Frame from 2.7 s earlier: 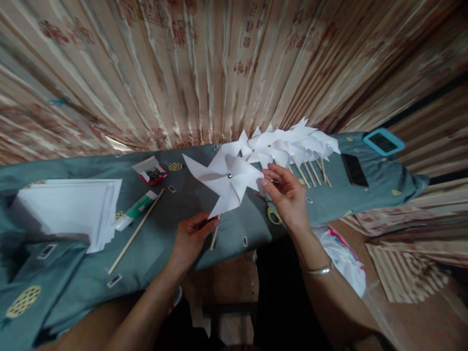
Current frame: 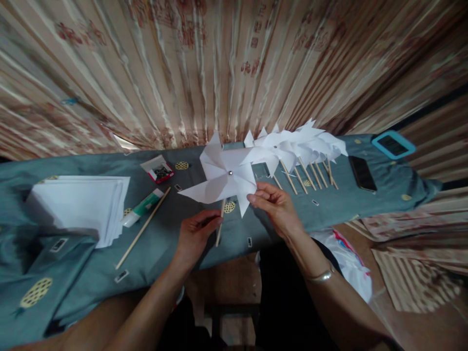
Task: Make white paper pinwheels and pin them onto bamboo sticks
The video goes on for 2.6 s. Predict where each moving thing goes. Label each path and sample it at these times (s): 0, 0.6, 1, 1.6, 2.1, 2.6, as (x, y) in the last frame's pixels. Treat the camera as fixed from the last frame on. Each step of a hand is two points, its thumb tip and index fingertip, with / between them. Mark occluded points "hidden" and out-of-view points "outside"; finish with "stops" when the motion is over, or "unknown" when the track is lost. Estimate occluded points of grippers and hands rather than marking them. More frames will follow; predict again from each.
white paper pinwheel on a stick: (230, 175) (233, 177) (232, 177) (266, 151) (256, 152) (256, 155)
left hand: (224, 218)/(222, 215) (228, 221)/(226, 216) (232, 222)/(229, 215) (231, 233)/(235, 229) (214, 239)/(217, 234) (161, 231)/(171, 225)
right hand: (247, 198)/(250, 187) (230, 208)/(228, 199) (225, 211)/(224, 208) (257, 174)/(267, 181) (260, 171)/(265, 175) (249, 180)/(247, 175)

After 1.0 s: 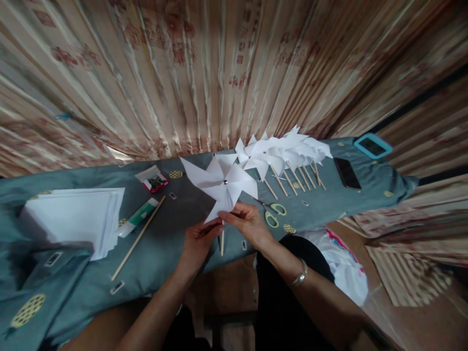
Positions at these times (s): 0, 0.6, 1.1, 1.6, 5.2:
white paper pinwheel on a stick: (224, 183) (255, 158) (247, 159) stops
left hand: (226, 226)/(223, 220) (225, 238)/(228, 233) (208, 244)/(212, 238) (157, 239)/(166, 233) (219, 271)/(224, 271)
right hand: (217, 216)/(217, 214) (247, 180)/(258, 186) (251, 176)/(256, 180) (241, 186)/(239, 181) (106, 203)/(113, 201)

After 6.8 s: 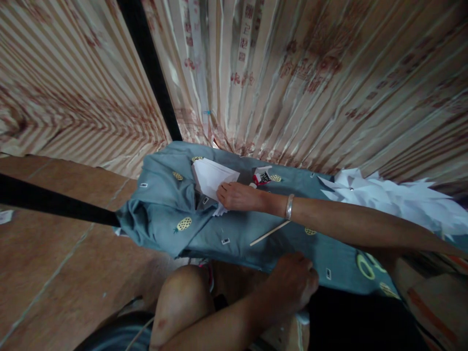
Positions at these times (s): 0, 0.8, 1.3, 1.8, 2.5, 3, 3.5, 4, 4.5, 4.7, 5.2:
square white paper sheet: (214, 177) (216, 177) (227, 179) (337, 212) (318, 237) (321, 227) (311, 224) stops
loose bamboo stick: (271, 232) (271, 232) (271, 232) (287, 225) (264, 210) stops
left hand: (317, 281)/(308, 285) (318, 282)/(309, 286) (308, 277)/(304, 279) (276, 232)/(280, 230) (298, 256)/(306, 246) (316, 243)/(325, 230) (319, 265)/(319, 238) (319, 266)/(315, 237) stops
right hand: (222, 196)/(223, 196) (226, 191)/(227, 193) (238, 189)/(239, 194) (374, 237)/(369, 234) (348, 268)/(342, 268) (332, 230)/(330, 233) (328, 227)/(327, 230) (326, 226)/(329, 229) (327, 228)/(331, 219) (320, 235)/(332, 218) (347, 245)/(359, 229)

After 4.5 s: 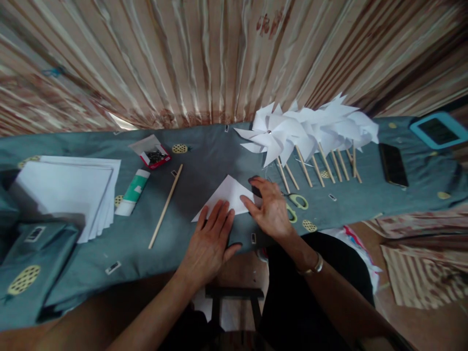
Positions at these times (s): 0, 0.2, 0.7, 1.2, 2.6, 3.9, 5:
square white paper sheet: (227, 196) (228, 197) (231, 197) (231, 197) (236, 224) (235, 232) (221, 237)
left hand: (241, 244)/(233, 213) (242, 244)/(234, 212) (240, 243)/(234, 213) (239, 243)/(234, 212) (229, 241)/(224, 219) (236, 267)/(216, 232) (194, 264)/(205, 256)
right hand: (243, 197)/(248, 183) (237, 208)/(246, 184) (267, 205)/(275, 183) (253, 225)/(239, 216) (258, 229)/(251, 215) (264, 229)/(257, 198) (254, 242)/(244, 239)

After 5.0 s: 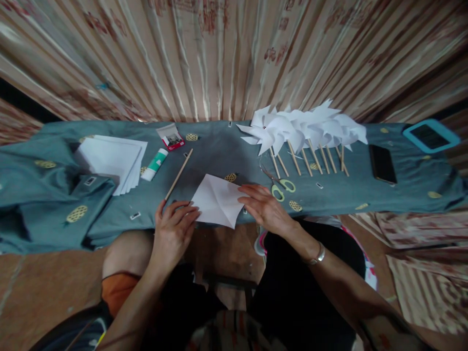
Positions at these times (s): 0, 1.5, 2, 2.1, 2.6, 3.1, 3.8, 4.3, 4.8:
square white paper sheet: (217, 201) (214, 191) (213, 191) (214, 191) (217, 194) (217, 196) (216, 194) (222, 180) (234, 185)
left hand: (194, 218)/(203, 213) (228, 225)/(224, 199) (228, 225)/(224, 200) (228, 225)/(223, 200) (207, 229)/(206, 205) (193, 240)/(188, 213) (193, 238)/(187, 213) (175, 216)/(168, 189) (222, 190)/(223, 191)
right hand: (243, 206)/(235, 206) (233, 191)/(238, 195) (228, 203)/(230, 191) (226, 204)/(229, 191) (240, 202)/(241, 184) (255, 199)/(248, 186) (243, 196)/(241, 195) (253, 190)/(251, 192) (260, 184)/(259, 186)

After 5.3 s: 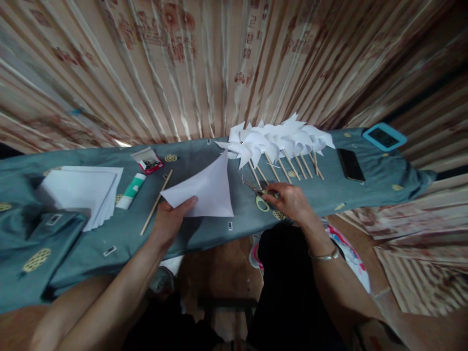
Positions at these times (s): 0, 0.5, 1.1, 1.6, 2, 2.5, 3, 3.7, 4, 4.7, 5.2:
square white paper sheet: (207, 189) (189, 166) (178, 151) (197, 160) (175, 154) (169, 148) (175, 151) (175, 152) (176, 151) (182, 154) (183, 154)
green-handled scissors: (262, 196) (258, 200) (230, 206) (232, 177) (224, 185) (208, 212) (207, 210) (207, 210) (207, 210) (209, 207) (208, 205)
left hand: (198, 197)/(195, 193) (185, 178)/(180, 176) (187, 166)/(185, 164) (211, 183)/(205, 176) (186, 171)/(179, 167) (181, 167)/(174, 163) (186, 169)/(180, 166) (184, 168)/(179, 166) (184, 168)/(179, 165) (191, 175)/(186, 175) (192, 176)/(188, 176)
right hand: (264, 194)/(263, 190) (264, 205)/(263, 200) (226, 219)/(219, 202) (215, 182)/(225, 171) (211, 190)/(213, 186) (197, 225)/(195, 218) (195, 225)/(196, 217) (194, 228)/(197, 218) (194, 227)/(197, 217) (196, 225)/(199, 214) (196, 222)/(201, 213)

